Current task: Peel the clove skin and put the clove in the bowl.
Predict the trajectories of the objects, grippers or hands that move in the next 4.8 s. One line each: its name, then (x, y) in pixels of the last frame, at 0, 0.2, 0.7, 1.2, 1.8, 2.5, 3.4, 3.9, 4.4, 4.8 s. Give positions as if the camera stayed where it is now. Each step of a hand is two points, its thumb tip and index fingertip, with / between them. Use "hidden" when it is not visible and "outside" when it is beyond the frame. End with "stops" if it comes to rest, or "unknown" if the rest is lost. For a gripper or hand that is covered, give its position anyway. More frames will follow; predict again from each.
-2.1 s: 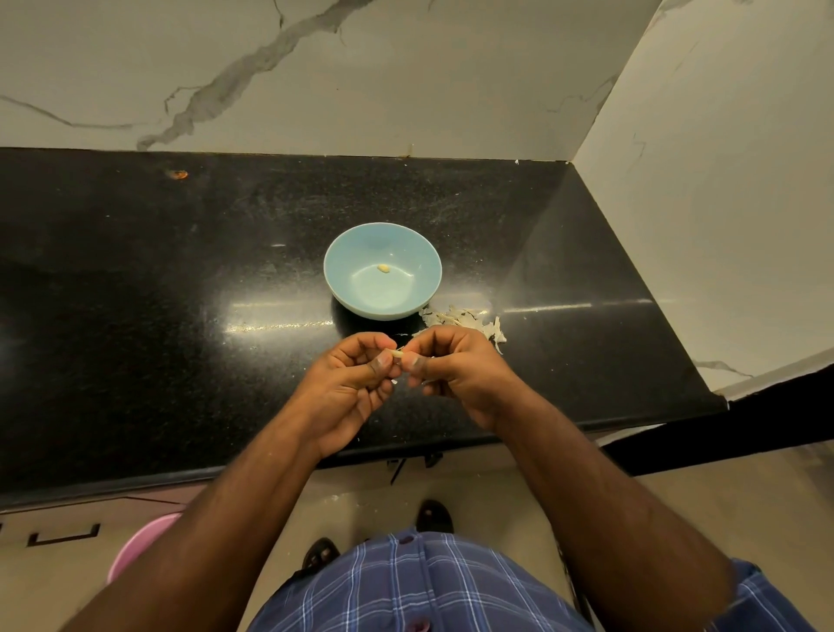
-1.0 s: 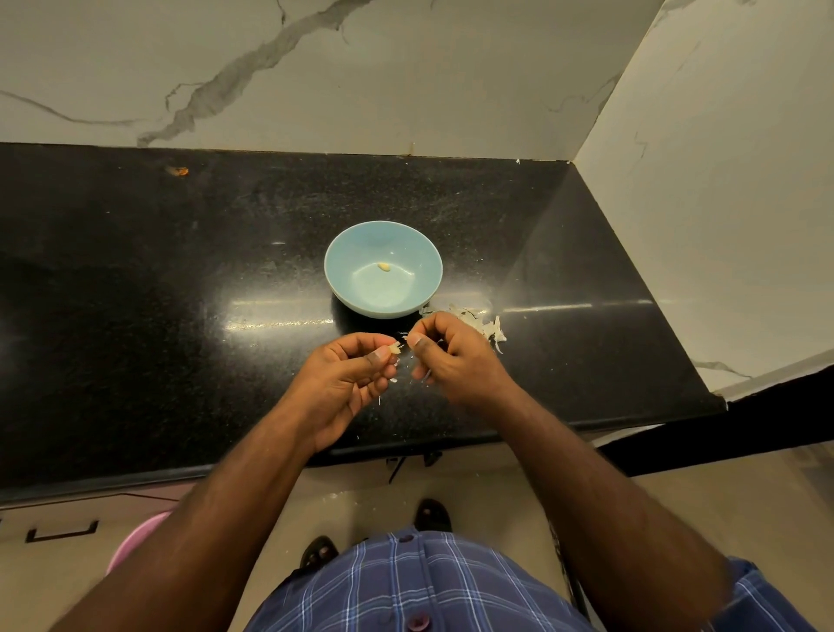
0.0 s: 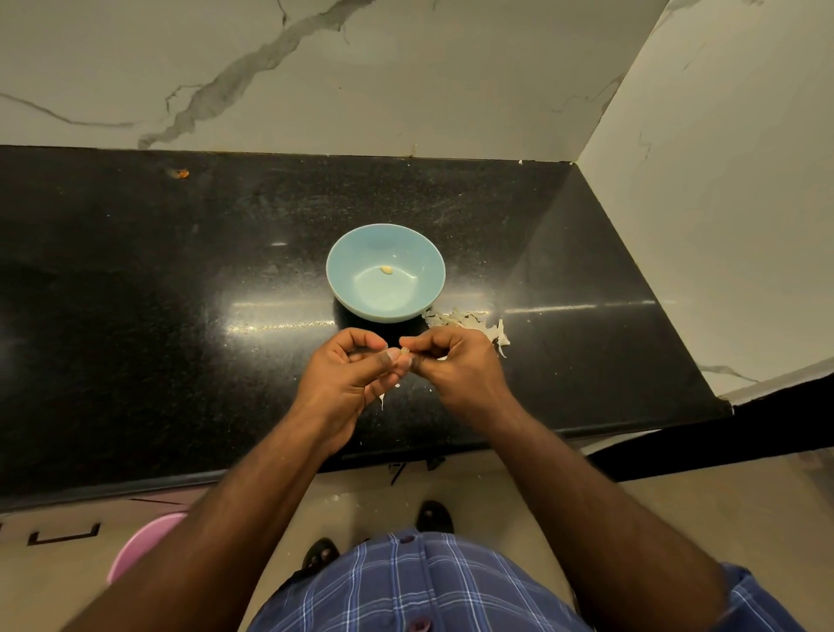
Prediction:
small garlic clove: (400, 354) (399, 353) (397, 350) (402, 363) (411, 361) (418, 354) (446, 348) (408, 347) (401, 361) (419, 346)
left hand: (400, 352)/(382, 344) (404, 352)/(385, 345) (392, 351)/(383, 341) (407, 365)/(392, 349) (411, 368)/(414, 356) (414, 348)/(419, 360) (438, 342)/(443, 347) (406, 345)/(417, 334) (396, 357)/(404, 351) (412, 341)/(414, 338)
right hand: (404, 357)/(401, 341) (405, 348)/(401, 342) (428, 357)/(420, 340) (406, 364)/(406, 357) (412, 354)/(419, 354) (428, 351)/(422, 343) (459, 336)/(448, 335) (447, 340)/(441, 330) (439, 348)/(439, 332) (425, 350)/(432, 330)

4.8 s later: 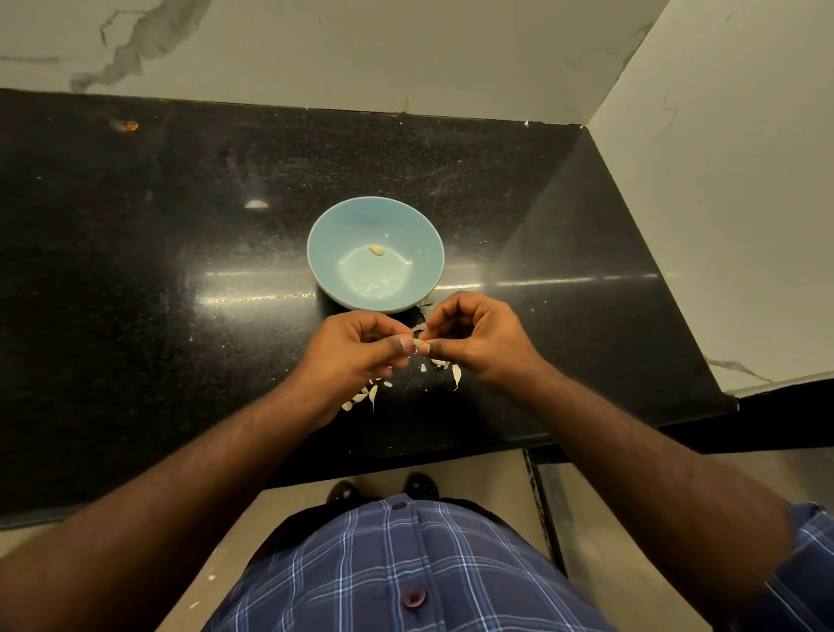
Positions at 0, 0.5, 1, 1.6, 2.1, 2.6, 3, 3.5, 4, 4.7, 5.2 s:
small garlic clove: (416, 344) (413, 334) (417, 292) (394, 286) stops
small garlic clove: hidden hidden hidden (383, 370) (378, 372) (397, 359) (395, 345) (398, 349) (395, 344) stops
left hand: (408, 340)/(411, 337) (408, 339)/(405, 330) (363, 329)/(369, 331) (336, 333)/(344, 320) (324, 334)/(333, 320) (327, 327)/(335, 315) (393, 345)/(393, 337) (392, 348)/(390, 344) (390, 346)/(391, 345) (385, 336)/(393, 339) (389, 338)/(400, 344)
right hand: (423, 351)/(431, 328) (440, 325)/(436, 317) (419, 298)/(424, 292) (430, 365)/(424, 354) (388, 375)/(373, 365) (394, 359)/(396, 357) (399, 342)/(399, 334) (396, 348)/(402, 330) (397, 348)/(411, 336) (401, 345)/(412, 324) (396, 339)/(409, 318)

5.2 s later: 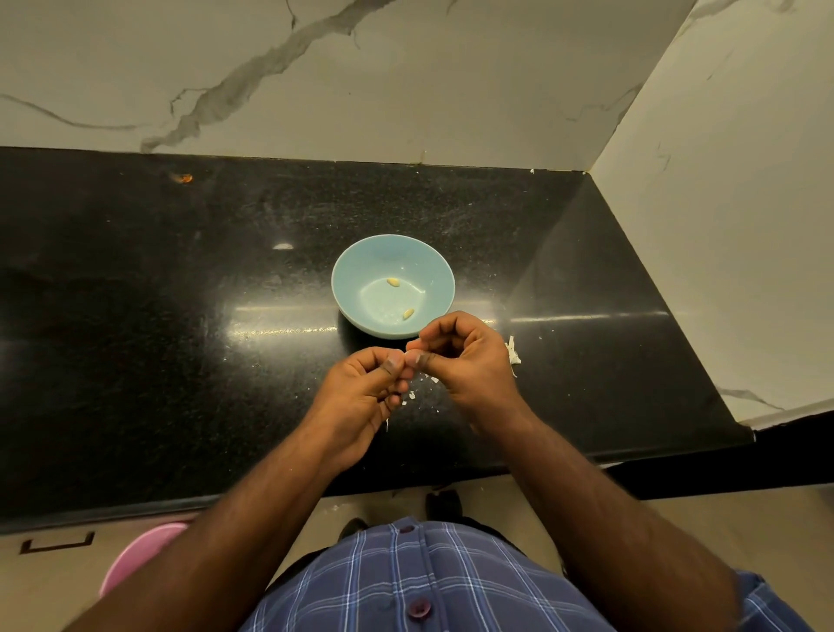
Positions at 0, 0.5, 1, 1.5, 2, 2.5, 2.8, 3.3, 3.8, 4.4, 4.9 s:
small garlic clove: (405, 357) (408, 361) (405, 350) (407, 351) (403, 352) (410, 360) (411, 362) (413, 358) (423, 356) stops
left hand: (402, 358)/(412, 364) (400, 359)/(406, 362) (394, 350)/(399, 345) (400, 346)/(410, 346) (398, 349)/(411, 348) (405, 357)/(415, 354) (407, 361)/(417, 356) (412, 358)/(415, 358) (416, 356)/(422, 359) (420, 359)/(422, 356) (423, 359)/(422, 355)
right hand: (408, 357)/(421, 338) (413, 365)/(421, 342) (414, 353)/(418, 336) (415, 347)/(412, 326) (411, 352)/(414, 333) (453, 342)/(439, 337) (474, 355)/(453, 345) (426, 357)/(419, 344) (433, 356)/(426, 353) (432, 357)/(422, 342) (428, 359)/(428, 358)

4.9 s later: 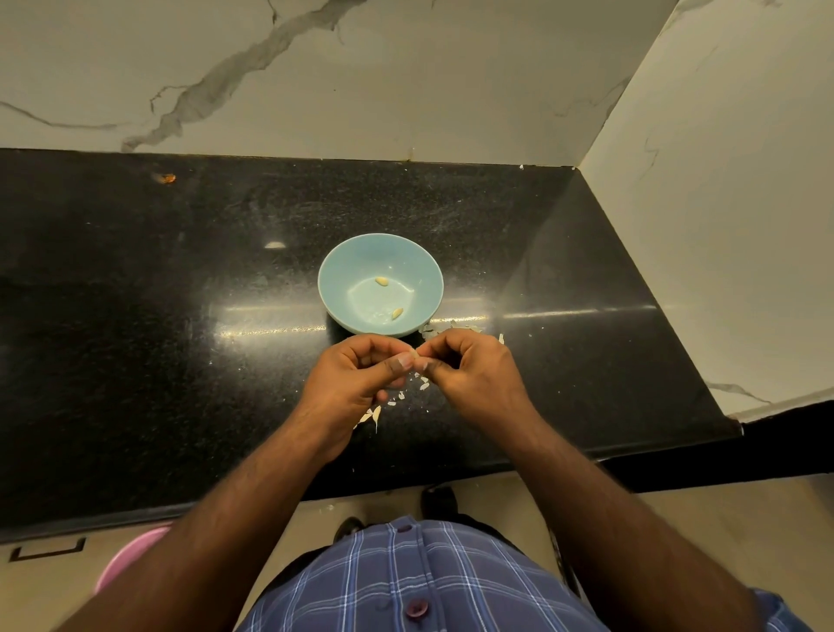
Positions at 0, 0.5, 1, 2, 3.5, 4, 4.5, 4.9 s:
small garlic clove: (416, 357) (408, 365) (408, 362) (412, 359) (415, 377) (416, 359) (409, 354) (408, 359)
left hand: (410, 361)/(409, 355) (403, 366)/(408, 357) (399, 360)/(407, 363) (408, 364)/(411, 354) (410, 377)/(419, 366) (411, 362)/(418, 351) (410, 361)/(408, 349) (404, 367)/(407, 351)
right hand: (416, 360)/(416, 359) (412, 371)/(410, 374) (416, 363)/(408, 369) (417, 368)/(409, 368) (423, 382)/(422, 385) (418, 358)/(412, 366) (421, 349)/(418, 357) (440, 365)/(431, 353)

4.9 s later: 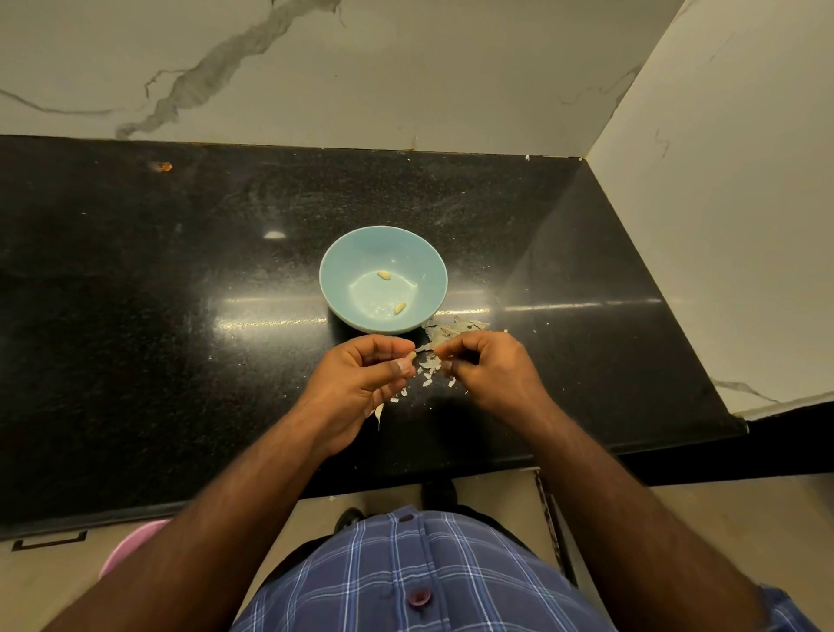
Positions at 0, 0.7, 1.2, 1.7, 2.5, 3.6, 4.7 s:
small garlic clove: (412, 357) (415, 373) (417, 372) (410, 371) (414, 288) (353, 287) (353, 287)
small garlic clove: hidden hidden hidden hidden (379, 413) (402, 369) (420, 362)
left hand: (407, 364)/(410, 348) (410, 380)/(406, 356) (413, 380)/(408, 351) (406, 379)/(400, 349) (348, 370)/(355, 355) (405, 378)/(403, 365) (413, 361)/(427, 368)
right hand: (444, 362)/(435, 350) (425, 373)/(420, 354) (428, 375)/(425, 348) (436, 360)/(431, 343) (415, 291)/(412, 274) (404, 367)/(406, 370) (436, 362)/(426, 361)

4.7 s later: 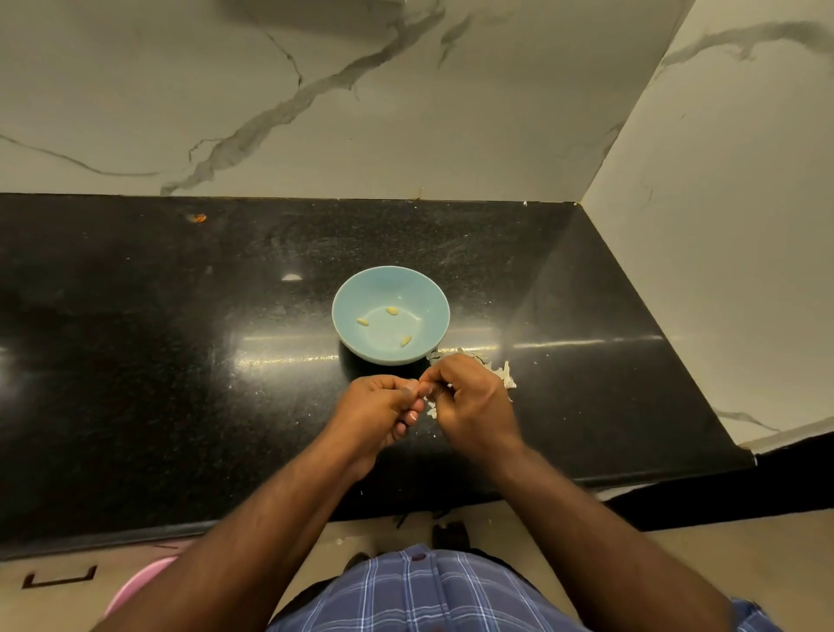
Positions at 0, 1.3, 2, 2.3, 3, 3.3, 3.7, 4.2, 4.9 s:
small garlic clove: (424, 388) (419, 385) (418, 387) (418, 387) (421, 379) (423, 385) (418, 373) (409, 371) (416, 378)
left hand: (416, 387)/(429, 395) (413, 383)/(414, 383) (410, 383)/(417, 388) (409, 389)/(418, 389) (414, 387)/(418, 372) (415, 390)/(424, 374) (414, 378)/(418, 368) (405, 378)/(407, 371) (411, 380)/(413, 375)
right hand: (438, 389)/(429, 387) (424, 388)/(418, 375) (416, 388)/(421, 382) (424, 388)/(424, 385) (424, 387)/(432, 367) (430, 390)/(433, 369) (441, 394)/(434, 382) (434, 370)/(428, 354) (423, 376)/(417, 358)

